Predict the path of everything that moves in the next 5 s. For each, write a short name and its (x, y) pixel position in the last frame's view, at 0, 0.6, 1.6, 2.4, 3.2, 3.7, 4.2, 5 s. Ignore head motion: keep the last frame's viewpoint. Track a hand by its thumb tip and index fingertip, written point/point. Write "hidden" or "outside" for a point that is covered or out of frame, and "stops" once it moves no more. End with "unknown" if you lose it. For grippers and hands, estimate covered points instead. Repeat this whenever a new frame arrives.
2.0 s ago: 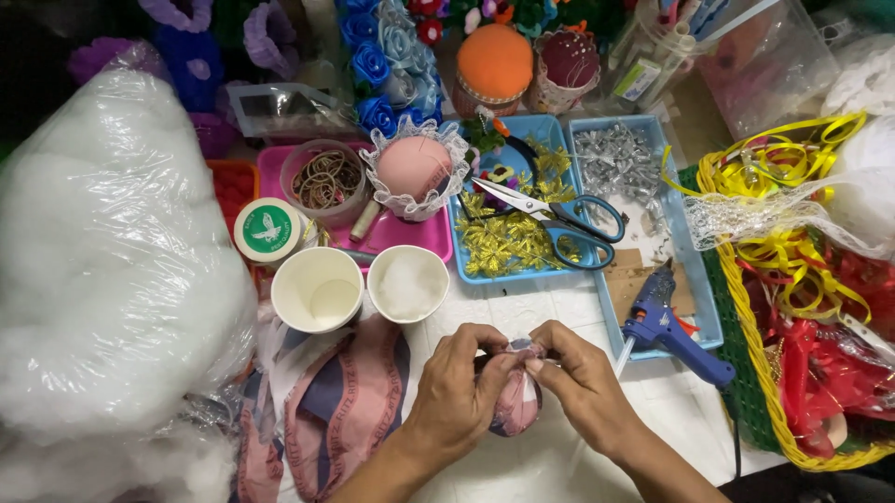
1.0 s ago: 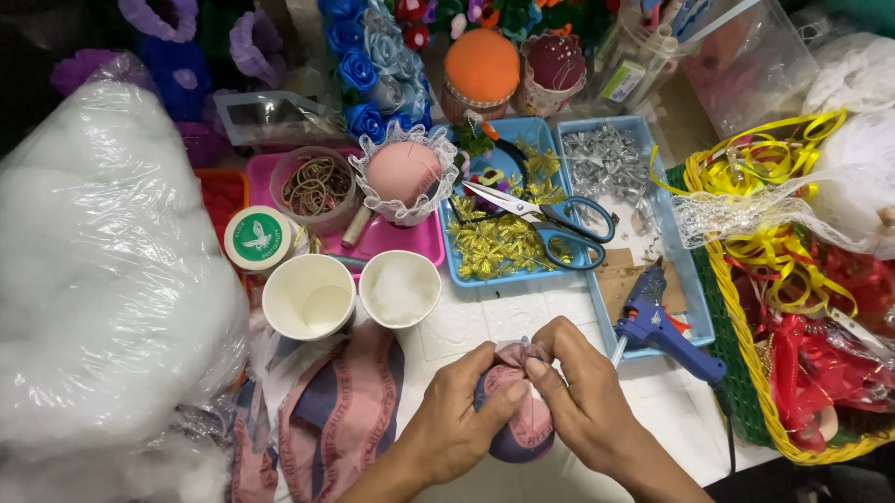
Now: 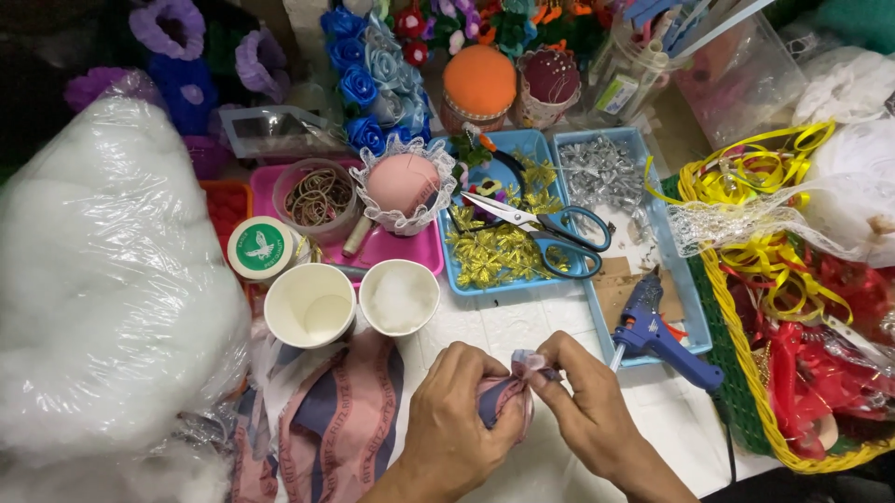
left hand: (518, 394)/(500, 380) (499, 380)/(495, 373) (475, 350)/(479, 340) (471, 349)/(469, 360) (475, 381)/(476, 381) (469, 362)/(468, 350) (482, 353)/(485, 357) (497, 358)/(498, 360)
right hand: (533, 370)/(537, 379) (547, 363)/(534, 366) (512, 400)/(498, 346) (500, 426)/(501, 358) (510, 442)/(520, 394) (518, 432)/(524, 374) (491, 439)/(495, 359) (515, 371)/(490, 357)

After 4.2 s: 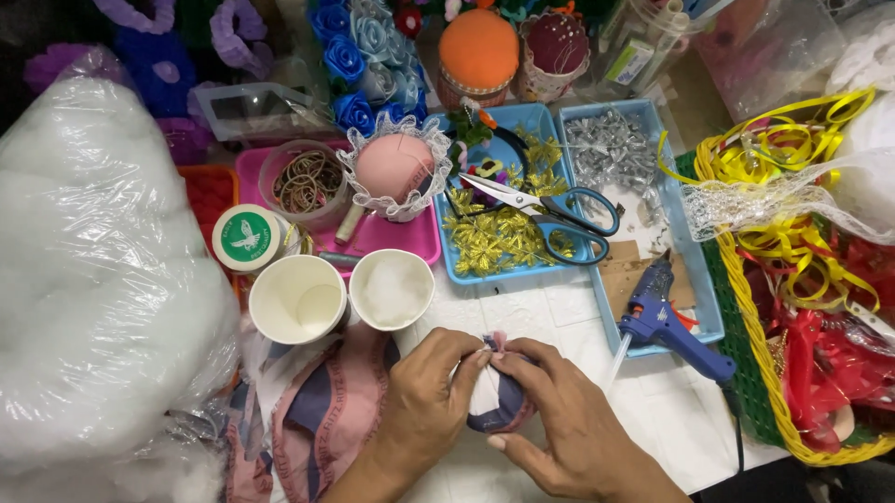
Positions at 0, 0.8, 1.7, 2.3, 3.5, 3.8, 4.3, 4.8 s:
pink and navy stuffed fabric ball: (499, 393) (505, 415) (525, 383) (528, 376) (511, 324) (408, 281) (438, 331) (454, 338)
paper cup with white stuffing: (392, 291) (392, 291) (392, 291) (392, 291) (392, 291) (381, 295) (424, 362) (431, 368)
left hand: (481, 350)/(485, 354) (497, 355)/(498, 357) (517, 425)/(511, 335) (545, 446)/(503, 316) (506, 396)/(460, 315) (423, 339)/(376, 333) (469, 361)/(407, 297) (486, 360)/(421, 292)
right hand: (491, 438)/(495, 356) (516, 368)/(490, 352) (537, 348)/(530, 343) (555, 406)/(531, 313) (501, 367)/(495, 278) (398, 323)/(385, 237) (429, 368)/(418, 287) (433, 415)/(412, 299)

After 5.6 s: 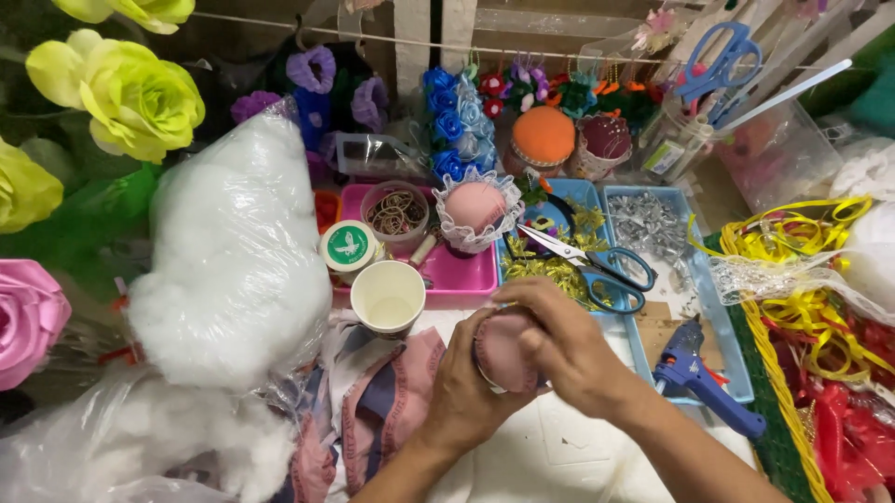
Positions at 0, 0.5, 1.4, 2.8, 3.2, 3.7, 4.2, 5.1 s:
left hand: (544, 381)/(489, 309) (550, 391)/(491, 309) (543, 384)/(490, 309) (533, 396)/(502, 301) (533, 389)/(508, 316) (535, 392)/(512, 320) (530, 398)/(500, 321) (515, 427)/(504, 303)
right hand: (529, 334)/(494, 304) (537, 312)/(497, 316) (546, 360)/(518, 342) (539, 404)/(534, 375) (552, 410)/(540, 386) (543, 366)/(526, 343) (538, 353)/(514, 321) (546, 427)/(535, 363)

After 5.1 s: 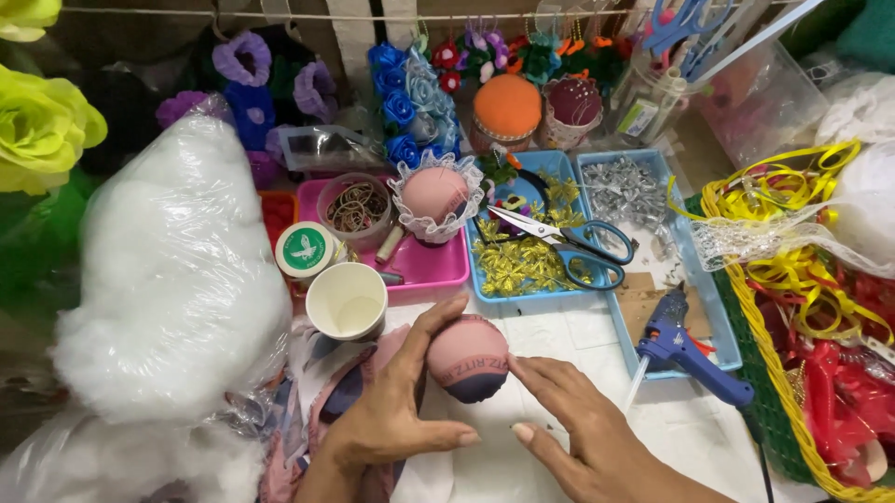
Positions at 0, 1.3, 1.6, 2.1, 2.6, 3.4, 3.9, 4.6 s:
pink and navy stuffed fabric ball: (468, 358) (482, 366) (485, 366) (485, 362) (484, 371) (489, 359) (485, 379) (492, 365)
left hand: (478, 436)/(463, 301) (506, 394)/(505, 331) (479, 403)/(507, 341) (511, 402)/(510, 321) (479, 404)/(509, 342) (499, 386)/(496, 315) (517, 422)/(478, 319) (510, 396)/(477, 296)
right hand: (520, 425)/(507, 357) (505, 419)/(509, 384) (543, 402)/(535, 379) (515, 403)/(500, 369) (548, 393)/(527, 371) (540, 390)/(525, 372) (545, 394)/(528, 382) (544, 373)/(538, 358)

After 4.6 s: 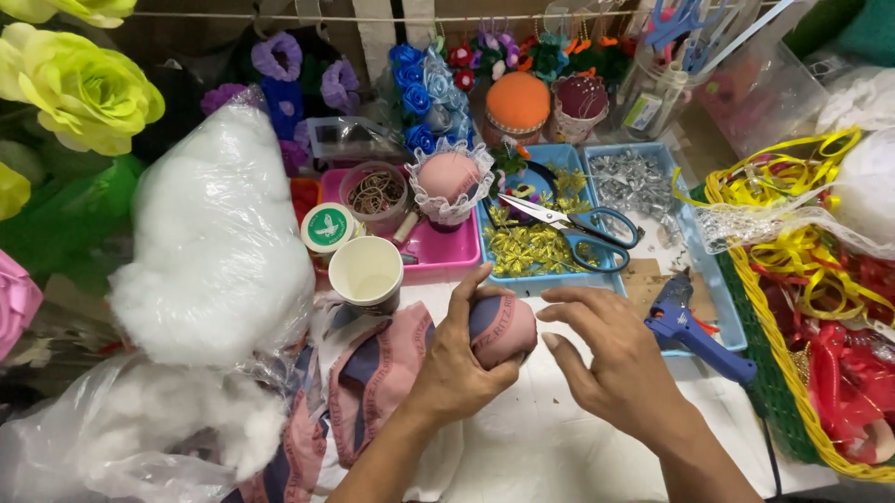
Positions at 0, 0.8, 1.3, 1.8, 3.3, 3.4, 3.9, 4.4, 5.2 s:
paper cup with white stuffing: hidden hidden (495, 355) (492, 334) (502, 359) (501, 357) (492, 352) stops
left hand: (517, 358)/(487, 264) (537, 373)/(476, 263) (533, 366)/(499, 295) (517, 341)/(501, 297) (533, 373)/(507, 291) (533, 369)/(508, 293) (482, 332)/(480, 290) (465, 319)/(464, 316) (466, 331)/(466, 325)
right hand: (549, 334)/(543, 321) (534, 305)/(523, 287) (563, 351)/(524, 280) (496, 350)/(499, 313) (566, 313)/(508, 285) (535, 319)/(492, 291) (519, 346)/(497, 269) (509, 352)/(490, 278) (506, 358)/(485, 287)

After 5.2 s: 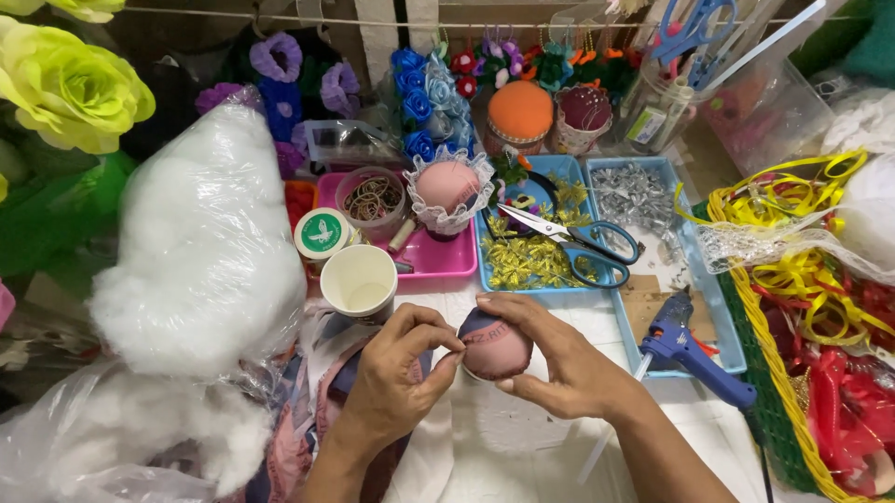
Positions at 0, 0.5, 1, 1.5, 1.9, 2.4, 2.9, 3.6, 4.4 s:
right hand: (499, 380)/(480, 305) (502, 378)/(480, 305) (501, 377)/(480, 304) (497, 377)/(479, 304) (500, 376)/(481, 301) (499, 373)/(480, 300) (500, 374)/(481, 301) (499, 378)/(478, 305) (477, 379)/(474, 321)

